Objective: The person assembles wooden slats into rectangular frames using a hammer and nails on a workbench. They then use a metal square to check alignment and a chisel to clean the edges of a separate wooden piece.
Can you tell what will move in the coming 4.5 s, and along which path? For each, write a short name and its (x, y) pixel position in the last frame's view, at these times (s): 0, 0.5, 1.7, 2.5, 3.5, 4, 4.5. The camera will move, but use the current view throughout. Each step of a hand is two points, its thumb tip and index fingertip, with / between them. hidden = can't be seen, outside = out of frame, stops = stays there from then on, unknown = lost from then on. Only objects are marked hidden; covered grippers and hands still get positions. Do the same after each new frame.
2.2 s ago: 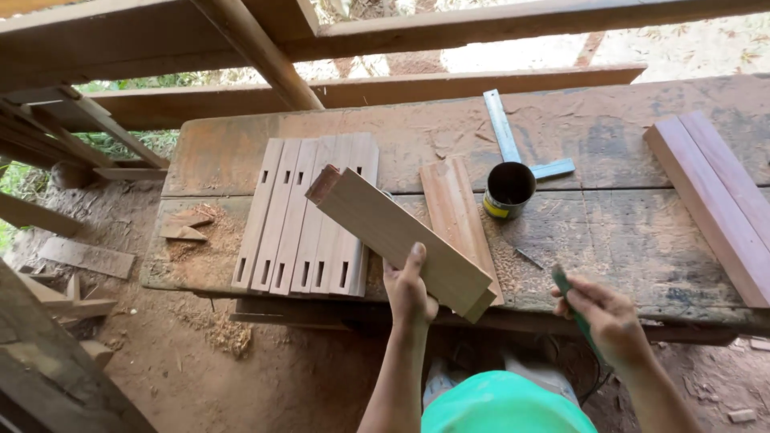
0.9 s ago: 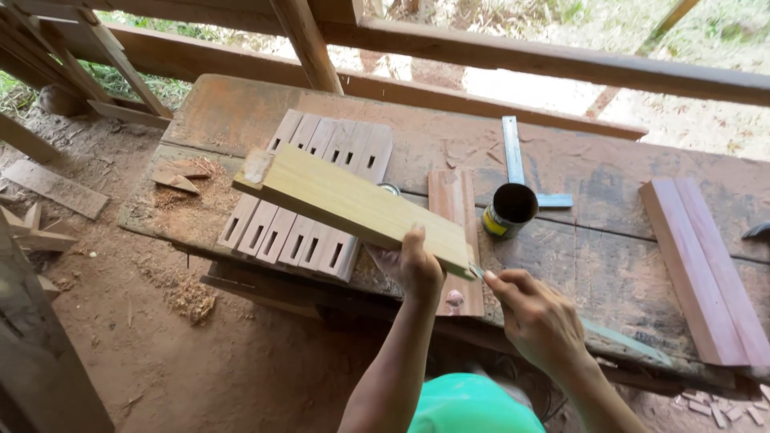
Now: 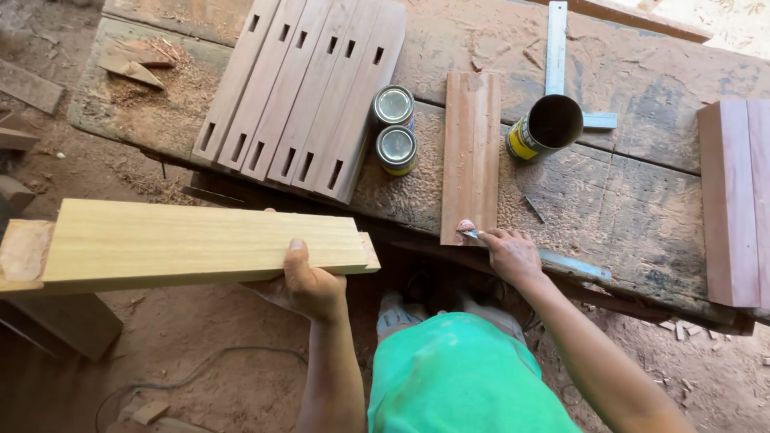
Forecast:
pale wooden board with tenons: (199, 247) (299, 198) (334, 114) (362, 126) (454, 164) (468, 167) (476, 169)
thin metal blade: (538, 254) (544, 263) hidden hidden (627, 246) (658, 229) (656, 241)
left hand: (297, 234)/(236, 240) (340, 202)/(303, 192) (407, 109)/(337, 110) (389, 119)/(355, 119) (433, 164)/(448, 134) (434, 146)/(454, 138) (453, 144)/(468, 139)
right hand: (492, 245)/(480, 237) (509, 247)/(495, 238) (494, 209)/(480, 202) (517, 220)/(500, 214) (578, 232)/(593, 224) (590, 216)/(595, 206) (566, 232)/(553, 217)

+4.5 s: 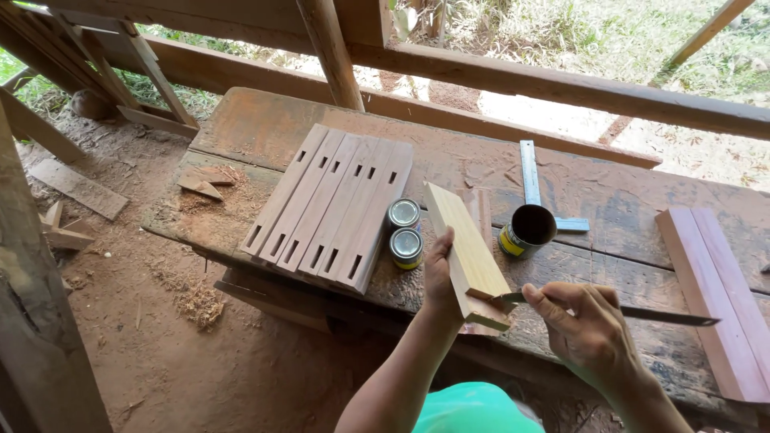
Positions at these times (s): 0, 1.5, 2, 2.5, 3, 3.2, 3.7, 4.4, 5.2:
pale wooden board with tenons: (467, 255) (445, 245) (446, 260) (461, 256) (468, 256) (468, 256) (493, 260) (449, 252) (402, 259)
thin metal blade: (611, 309) (582, 328) (548, 332) (600, 322) (646, 303) (624, 305) (589, 316) (543, 329) (754, 271)
left hand: (447, 235)/(460, 233) (435, 243)/(438, 233) (418, 252)/(442, 231) (431, 243)/(457, 224) (438, 240)/(459, 229) (441, 241)/(458, 231) (472, 245)/(485, 240) (421, 249)/(458, 218) (381, 271)/(407, 221)
right hand: (543, 305)/(528, 290) (534, 321)/(529, 304) (526, 326)/(529, 309) (569, 314)/(565, 306) (594, 292)/(583, 289) (573, 301)/(565, 297) (567, 282)/(551, 281) (524, 325)/(528, 301) (713, 203)/(753, 209)

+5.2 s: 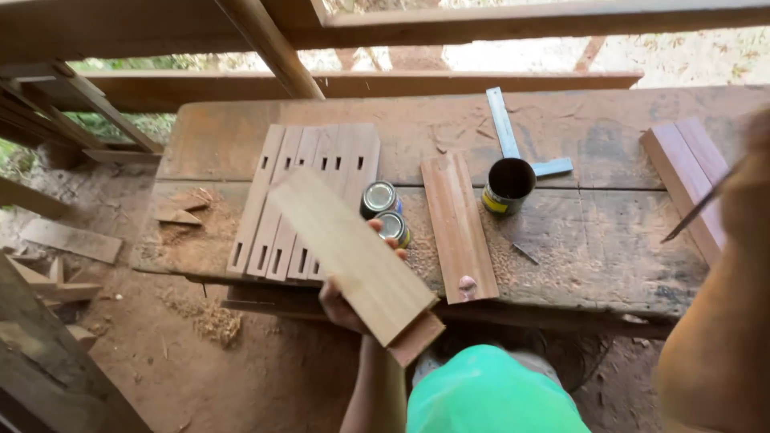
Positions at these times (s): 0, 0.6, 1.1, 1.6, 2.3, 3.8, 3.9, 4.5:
pale wooden board with tenons: (355, 261) (304, 342) (434, 261) (679, 272) outside (762, 293) outside outside
thin metal blade: (716, 192) (501, 270) (486, 281) stops
pinkish wooden slat: (683, 186) (683, 186) (683, 186) (748, 235) (678, 217) (678, 217) (678, 217) (657, 216)
left hand: (334, 279)/(355, 221) (290, 362)/(311, 311) (462, 302)/(458, 252) (716, 304)/(683, 255) outside outside (765, 336)/(765, 338) (651, 279)/(637, 276)
right hand: (657, 135)/(694, 134) (480, 266)/(473, 254) (576, 348)/(576, 347) (762, 323)/(736, 323) outside (759, 351)/outside outside (769, 370)/outside

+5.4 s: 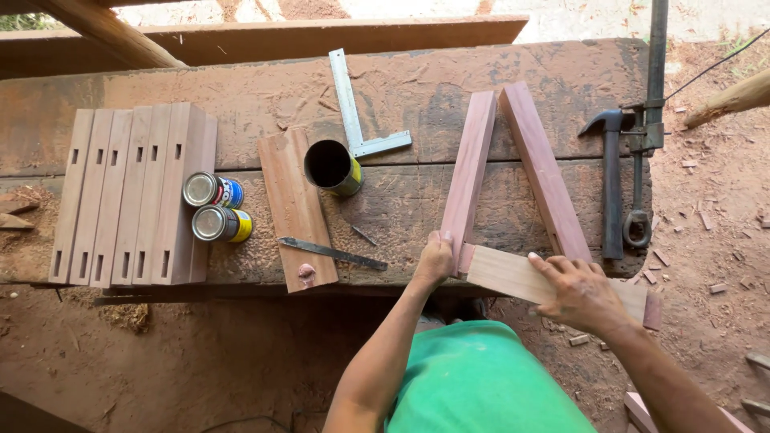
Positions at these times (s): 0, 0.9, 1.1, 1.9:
pale wooden board with tenons: (556, 285) (522, 273) (511, 273) (515, 274)
pinkish wooden slat: (468, 180) (447, 185) (445, 184) (446, 192)
pinkish wooden slat: (545, 172) (545, 172) (545, 172) (605, 172)
left hand: (450, 233)/(446, 239) (458, 250)/(430, 243) (465, 293)/(440, 244) (488, 287)/(505, 251)
right hand: (536, 306)/(531, 257) (500, 293)/(498, 246) (499, 294)/(500, 247) (581, 227)/(596, 224)

